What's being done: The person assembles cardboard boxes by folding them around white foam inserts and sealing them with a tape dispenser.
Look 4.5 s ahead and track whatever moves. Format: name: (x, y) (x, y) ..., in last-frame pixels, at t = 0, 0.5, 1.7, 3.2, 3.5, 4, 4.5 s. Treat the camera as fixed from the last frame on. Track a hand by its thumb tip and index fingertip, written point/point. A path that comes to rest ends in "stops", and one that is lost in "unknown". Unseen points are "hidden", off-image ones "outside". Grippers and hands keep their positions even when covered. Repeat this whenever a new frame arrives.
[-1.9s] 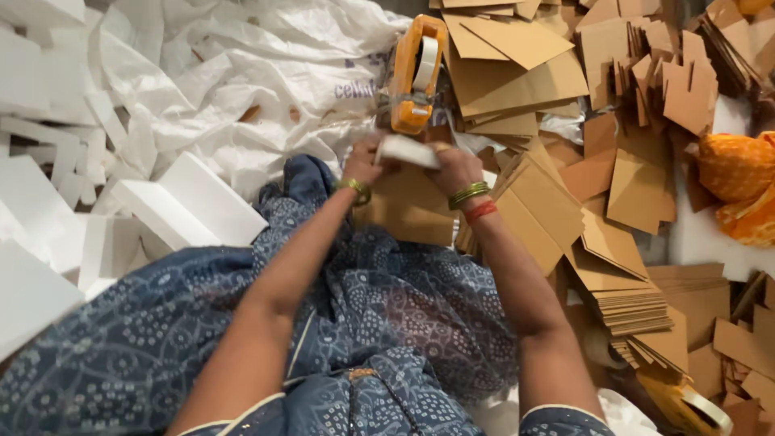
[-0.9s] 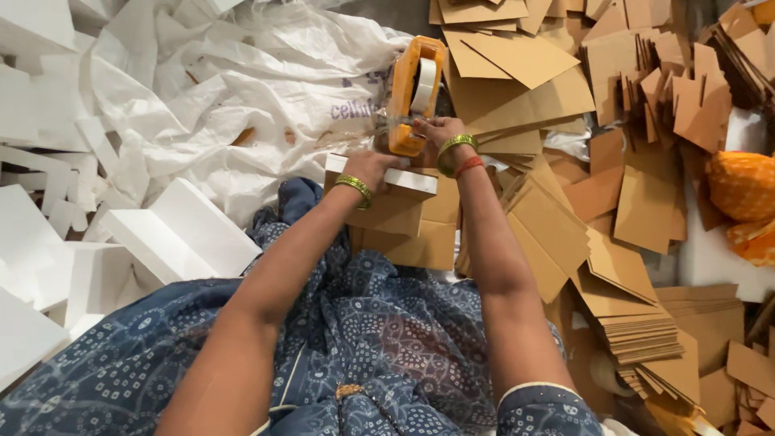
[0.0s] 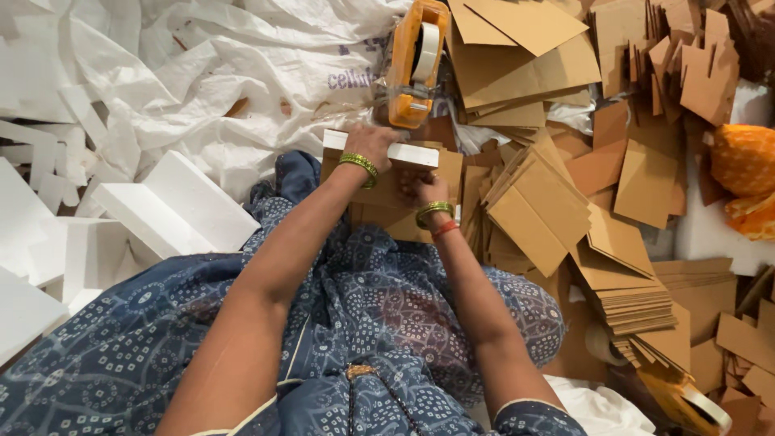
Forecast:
foam corner insert covered with cardboard: (383, 171) (381, 172) (385, 174) (438, 175) (439, 172) (435, 182) (440, 180)
left hand: (385, 158)/(401, 143) (382, 157)/(399, 147) (384, 150)/(392, 145) (397, 159)/(408, 137) (411, 159)/(407, 138) (410, 171)/(396, 156) (411, 172)/(406, 151)
right hand: (412, 178)/(409, 175) (440, 147)/(443, 141) (413, 152)/(417, 140) (405, 173)/(404, 173) (414, 168)/(414, 170) (420, 118)/(418, 125) (417, 132)/(425, 130)

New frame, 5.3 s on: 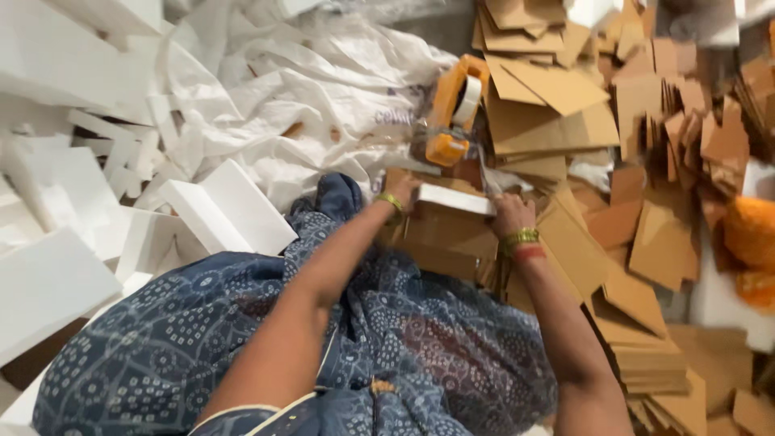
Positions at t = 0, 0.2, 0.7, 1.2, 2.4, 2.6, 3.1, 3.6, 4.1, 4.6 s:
foam corner insert covered with cardboard: (451, 220) (421, 282) hidden hidden hidden hidden hidden hidden hidden hidden
white L-shaped foam insert: (225, 212) (225, 212) (257, 214) (377, 166) (587, 209) (566, 206) (525, 208) (534, 203) (532, 200) (454, 226)
creased brown cardboard sheet: (430, 252) (430, 252) (430, 252) (430, 252) (430, 252) (430, 252) (441, 221) (447, 220) (440, 214) (444, 180)
left hand: (412, 206)/(421, 183) (313, 158)/(324, 143) (254, 185)/(247, 175) (354, 143)/(349, 106) (403, 240)/(417, 201) (403, 236)/(417, 196) (398, 225)/(411, 191) (394, 189)/(400, 179) (393, 219)/(387, 186) (402, 173)/(409, 153)
right hand: (481, 220)/(484, 194) (462, 261)/(461, 236) (482, 212)/(497, 167) (493, 318)/(510, 262) (585, 244)/(610, 246) (572, 240)/(602, 240) (541, 237)/(568, 234) (547, 237)/(578, 233) (546, 235)/(576, 227) (494, 238)/(510, 221)

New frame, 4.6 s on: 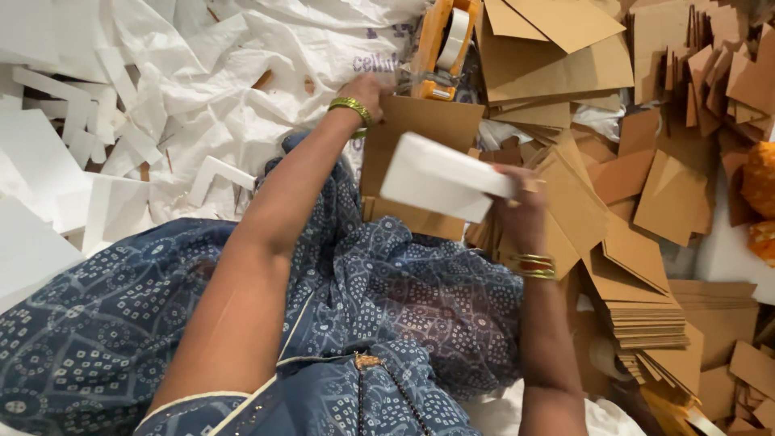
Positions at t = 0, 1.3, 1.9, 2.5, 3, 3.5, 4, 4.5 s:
white L-shaped foam insert: (443, 179) (414, 162) (410, 158) (407, 153) (407, 153) (408, 155) (363, 170) (372, 152)
creased brown cardboard sheet: (561, 212) (561, 212) (561, 212) (561, 212) (578, 196) (612, 188) (473, 141) (429, 167)
left hand: (383, 122)/(389, 98) (386, 152)/(388, 126) (386, 147)/(392, 119) (394, 143)/(396, 125) (392, 144)/(393, 124) (393, 145)/(395, 123) (392, 134)/(386, 131) (418, 129)/(411, 132)
right hand: (488, 190)/(505, 169) (446, 156)/(475, 124) (430, 156)/(445, 142) (491, 225)/(502, 186) (495, 222)/(492, 199) (556, 195)/(549, 181) (396, 201)/(397, 199) (379, 207)/(376, 201)

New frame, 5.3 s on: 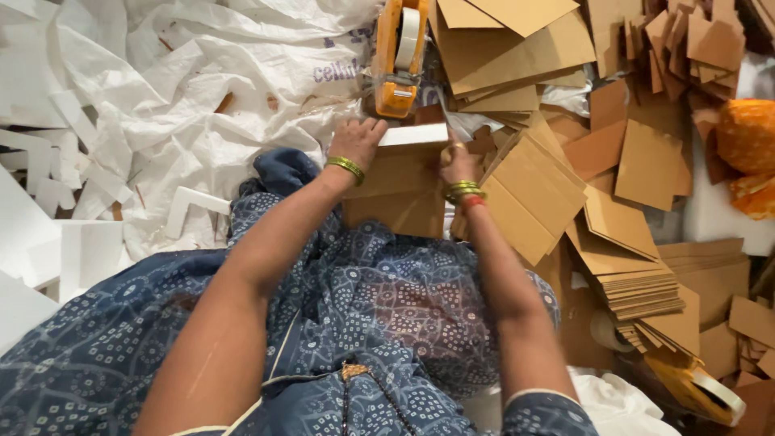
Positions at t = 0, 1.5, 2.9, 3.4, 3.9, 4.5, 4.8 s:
white L-shaped foam insert: (406, 137) (384, 141) (383, 146) (386, 148) (386, 146) (384, 158) (426, 157)
creased brown cardboard sheet: (395, 170) (374, 171) (374, 174) (380, 174) (378, 179) (380, 197) (408, 190)
left hand: (373, 135)/(380, 130) (385, 153)/(397, 133) (378, 148)/(393, 142) (384, 146)/(394, 142) (382, 143)/(386, 138) (359, 163)/(358, 140) (396, 163)/(397, 136)
right hand: (440, 161)/(447, 138) (418, 90)/(420, 96) (434, 127)/(424, 116) (414, 123)/(412, 124) (417, 134)/(417, 123) (416, 156)/(424, 137) (419, 90)/(423, 98)

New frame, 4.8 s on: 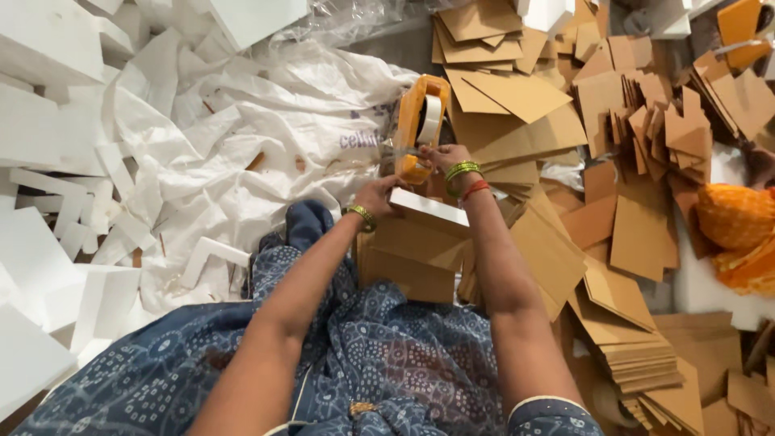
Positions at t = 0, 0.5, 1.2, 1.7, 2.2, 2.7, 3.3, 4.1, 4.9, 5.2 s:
white L-shaped foam insert: (430, 207) (437, 200) (435, 201) (432, 207) (432, 207) (425, 205) (411, 180) (391, 185) (386, 187) (385, 186)
creased brown cardboard sheet: (419, 237) (428, 227) (423, 228) (422, 238) (424, 236) (418, 234) (416, 216) (386, 213) stops
left hand: (402, 212)/(404, 187) (407, 201)/(404, 182) (405, 204)/(398, 186) (404, 214)/(398, 194) (407, 212)/(394, 188) (389, 206)/(395, 191) (401, 200)/(396, 184) (387, 184)/(393, 182) (383, 192)/(389, 185) (382, 193)/(391, 186)
right hand: (424, 149)/(427, 155) (415, 215)/(412, 217) (415, 219)/(417, 220) (417, 168)/(417, 176) (412, 186)/(414, 184) (417, 218)/(417, 197) (431, 215)/(434, 223) (415, 154)/(417, 157) (409, 208)/(413, 206) (421, 205)/(432, 203)

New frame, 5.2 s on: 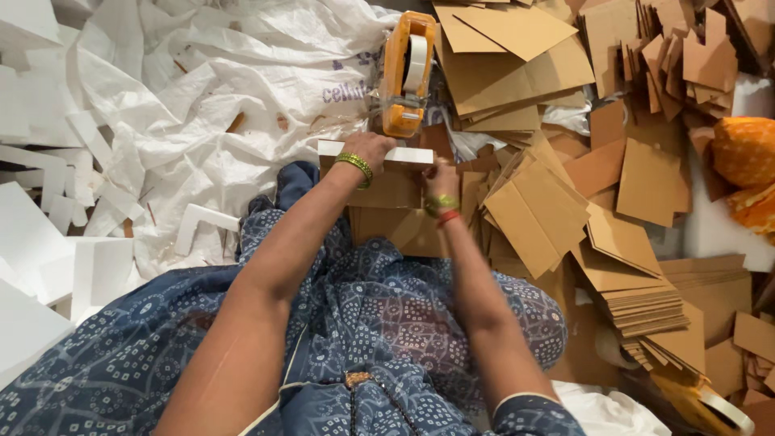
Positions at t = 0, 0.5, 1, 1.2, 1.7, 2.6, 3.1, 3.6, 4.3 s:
white L-shaped foam insert: (381, 153) (386, 161) (385, 156) (386, 154) (387, 156) (427, 159) (440, 169) stops
creased brown cardboard sheet: (380, 184) (381, 192) (385, 186) (384, 185) (383, 187) (419, 193) (429, 198) stops
left hand: (378, 160)/(387, 152) (381, 157)/(385, 159) (387, 150)/(389, 149) (384, 148)/(386, 148) (354, 159)/(360, 142) (411, 166)/(410, 146) (399, 162)/(408, 144) (408, 165)/(405, 149) (409, 173)/(404, 152)
right hand: (421, 171)/(432, 169) (409, 127)/(408, 134) (416, 152)/(415, 150) (420, 144)/(419, 142) (421, 171)/(418, 155) (420, 113)/(421, 115) (408, 179)/(405, 178) (414, 185)/(419, 183) (415, 116)/(416, 123)

